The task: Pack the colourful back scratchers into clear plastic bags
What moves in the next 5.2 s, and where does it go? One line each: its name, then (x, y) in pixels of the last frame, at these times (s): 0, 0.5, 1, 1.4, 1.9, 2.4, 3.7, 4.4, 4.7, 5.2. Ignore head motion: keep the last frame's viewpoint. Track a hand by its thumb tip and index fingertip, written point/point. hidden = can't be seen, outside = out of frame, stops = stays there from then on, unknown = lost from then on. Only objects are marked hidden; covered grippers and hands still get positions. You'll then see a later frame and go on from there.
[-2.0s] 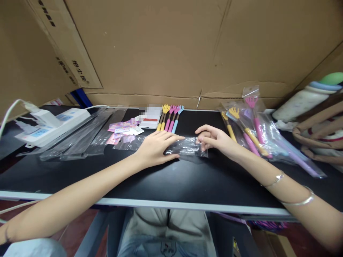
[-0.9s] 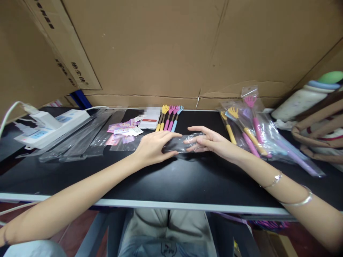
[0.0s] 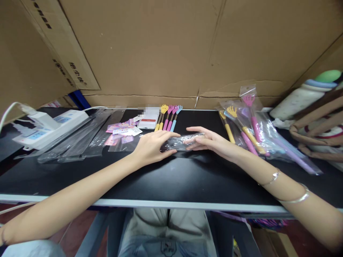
clear plastic bag: (173, 143) (173, 143) (173, 143) (173, 142) (172, 141) (173, 141) (175, 139) (175, 136) (174, 133) (173, 131)
blue back scratcher: (175, 119) (175, 119) (175, 119) (175, 119) (175, 119) (185, 121) (211, 99) (215, 122) (203, 126) (202, 136)
left hand: (175, 150)/(178, 137) (174, 150)/(178, 137) (174, 150)/(178, 138) (173, 147)/(177, 137) (173, 146)/(177, 136) (173, 146)/(177, 137) (172, 145)/(175, 133) (170, 142)/(172, 132) (168, 140)/(171, 129) (168, 138)/(169, 127)
right hand: (194, 138)/(186, 129) (195, 139)/(186, 129) (194, 139)/(185, 130) (200, 127)/(194, 126) (179, 133)/(172, 128) (187, 131)/(189, 132) (215, 108)/(213, 106) (207, 118)/(206, 122) (203, 126)/(203, 134) (201, 132)/(202, 140)

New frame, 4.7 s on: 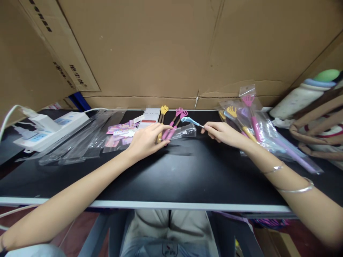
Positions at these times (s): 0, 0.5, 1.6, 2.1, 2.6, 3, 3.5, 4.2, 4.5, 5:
clear plastic bag: (174, 133) (173, 132) (172, 135) (172, 136) (172, 140) (171, 143) (171, 145) stops
blue back scratcher: (204, 127) (202, 136) (197, 138) (197, 137) (193, 141) (191, 144) (189, 146) (185, 144) (184, 145) (180, 143)
left hand: (169, 141)/(171, 130) (168, 139)/(170, 128) (166, 143)/(169, 130) (166, 144)/(169, 131) (169, 146)/(173, 134) (171, 147)/(176, 136) (172, 147)/(178, 140) (170, 147)/(177, 140) stops
right hand: (203, 126)/(203, 134) (201, 133)/(203, 141) (198, 141)/(201, 144) (197, 139)/(199, 142) (193, 143)/(194, 145) (188, 145)/(189, 145) (188, 150)/(191, 144) (189, 147)/(190, 147) (196, 151)/(194, 145) (193, 146)/(191, 145)

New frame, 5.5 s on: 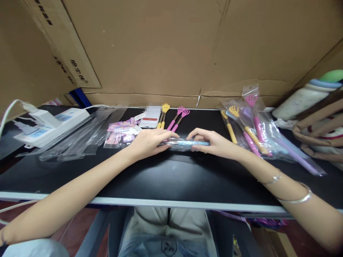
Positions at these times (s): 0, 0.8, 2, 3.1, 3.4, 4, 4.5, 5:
clear plastic bag: (171, 144) (170, 145) (171, 147) (172, 147) (178, 139) (183, 134) (183, 134) (180, 131)
blue back scratcher: (177, 142) (167, 144) (167, 146) (168, 143) (178, 134) (183, 131) stops
left hand: (170, 143)/(176, 137) (169, 145)/(177, 139) (173, 148)/(179, 143) (176, 144)/(176, 141) (180, 145)/(180, 146) (188, 142)/(181, 139) (187, 154)/(180, 144) (185, 149)/(178, 148)
right hand: (193, 149)/(189, 141) (191, 147)/(190, 143) (188, 148)/(181, 145) (186, 154)/(181, 151) (183, 160)/(181, 157) (185, 150)/(185, 148) (185, 155)/(188, 152) (193, 151)/(187, 151)

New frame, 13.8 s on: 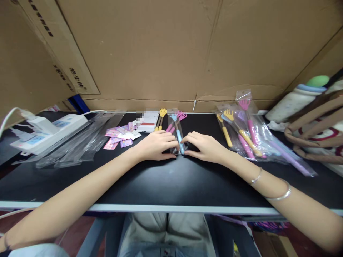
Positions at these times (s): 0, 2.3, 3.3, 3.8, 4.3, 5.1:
clear plastic bag: (177, 133) (177, 138) (180, 139) (182, 144) (186, 145) (186, 147)
blue back scratcher: (178, 133) (178, 133) (180, 137) (180, 141) (184, 140) (181, 143)
right hand: (184, 152)/(182, 145) (186, 150)/(182, 145) (186, 138)/(185, 133) (182, 142)/(182, 137) (181, 143)/(183, 134) (185, 142)/(184, 133)

